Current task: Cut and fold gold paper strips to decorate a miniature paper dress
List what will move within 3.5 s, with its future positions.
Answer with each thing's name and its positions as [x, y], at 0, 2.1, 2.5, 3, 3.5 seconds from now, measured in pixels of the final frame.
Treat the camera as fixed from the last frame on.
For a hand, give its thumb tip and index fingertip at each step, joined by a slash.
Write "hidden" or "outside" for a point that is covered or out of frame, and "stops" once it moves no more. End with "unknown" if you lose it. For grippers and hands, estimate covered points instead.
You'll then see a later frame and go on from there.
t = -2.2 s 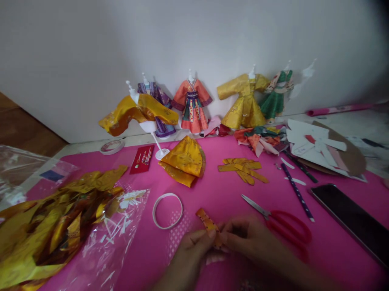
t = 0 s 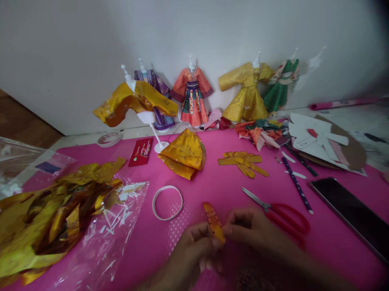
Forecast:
red-handled scissors: [275, 212] [281, 275] stops
left hand: [226, 244]/[224, 243] [228, 249]/[221, 252] stops
right hand: [217, 227]/[228, 237] [312, 283]/[266, 258] stops

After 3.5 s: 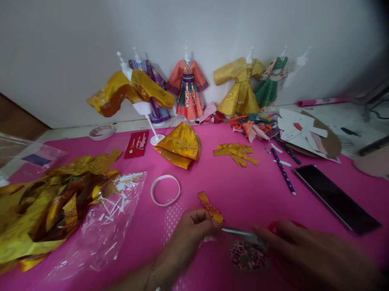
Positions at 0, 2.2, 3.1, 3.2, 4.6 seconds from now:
red-handled scissors: [267, 242] [259, 242] stops
left hand: [221, 225]/[217, 230] [220, 212]/[216, 225] stops
right hand: [290, 247]/[253, 231] [284, 263]/[257, 238] [280, 264]/[256, 237] [277, 264]/[255, 238] [279, 260]/[255, 237]

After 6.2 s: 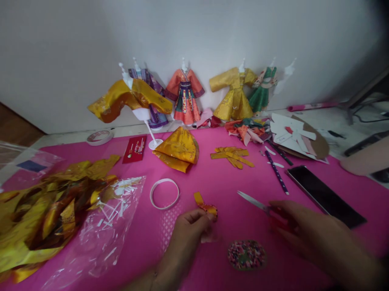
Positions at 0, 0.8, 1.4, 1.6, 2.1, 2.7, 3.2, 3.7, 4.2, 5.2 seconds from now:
red-handled scissors: [271, 213] [267, 205] stops
left hand: [216, 214]/[212, 226] [213, 216]/[209, 225] [222, 224]/[214, 230] [223, 222]/[217, 229] [221, 221]/[213, 232] [224, 228]/[219, 228] [224, 229]/[219, 230] [223, 232]/[219, 229] [224, 227]/[217, 229] [224, 220]/[219, 226]
right hand: [277, 221]/[270, 207] [273, 208]/[264, 208] [211, 201]/[226, 218] [213, 211]/[223, 222] [216, 218]/[225, 223] stops

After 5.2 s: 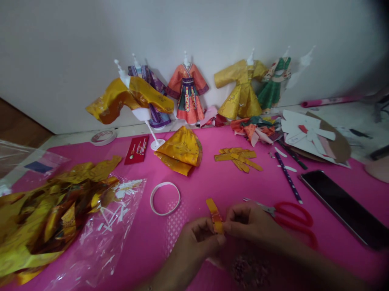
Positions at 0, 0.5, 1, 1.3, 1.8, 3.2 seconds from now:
gold strip with beads: [216, 217] [215, 213] [215, 219] [219, 226] [210, 215] [216, 218]
left hand: [228, 235]/[222, 239] [218, 218]/[217, 211] [221, 226]/[217, 211] [223, 232]/[220, 213] [215, 222]/[208, 204] [215, 223]/[205, 218]
right hand: [219, 229]/[229, 234] [224, 232]/[227, 238] [221, 213]/[230, 221] [219, 211]/[231, 224] [221, 211]/[234, 228] [223, 213]/[226, 214]

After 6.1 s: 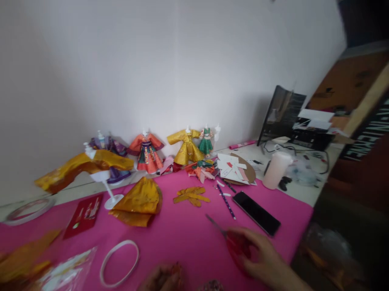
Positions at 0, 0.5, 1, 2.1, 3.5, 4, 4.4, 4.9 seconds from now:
red-handled scissors: [229, 237] [220, 276] [208, 272] [204, 269] [206, 270] stops
right hand: [241, 257]/[227, 233] outside/[223, 271] [226, 277]/[213, 278] [219, 276]/[209, 275] [223, 276]/[208, 274] [222, 280]/[209, 277] [225, 284]/[209, 277] [225, 280]/[209, 273]

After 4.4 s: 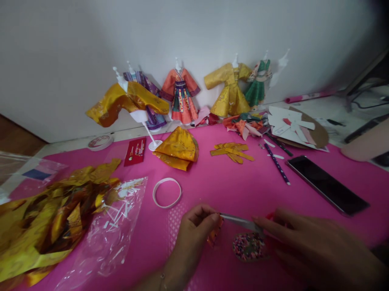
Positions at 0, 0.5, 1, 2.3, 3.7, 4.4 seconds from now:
gold strip with beads: [216, 229] [216, 230] [216, 230] [216, 230] [224, 229] [238, 230]
red-handled scissors: [260, 227] [260, 227] [260, 227] [260, 230] [262, 198] [262, 198]
left hand: [219, 215]/[215, 222] [221, 215]/[216, 223] [220, 215]/[216, 223] [221, 217]/[217, 224] [225, 221]/[222, 215] [234, 234]/[225, 242]
right hand: [276, 240]/[254, 227] [280, 238]/[255, 225] [277, 239]/[256, 224] [276, 246]/[253, 228] [250, 209]/[251, 220] [245, 217]/[253, 240]

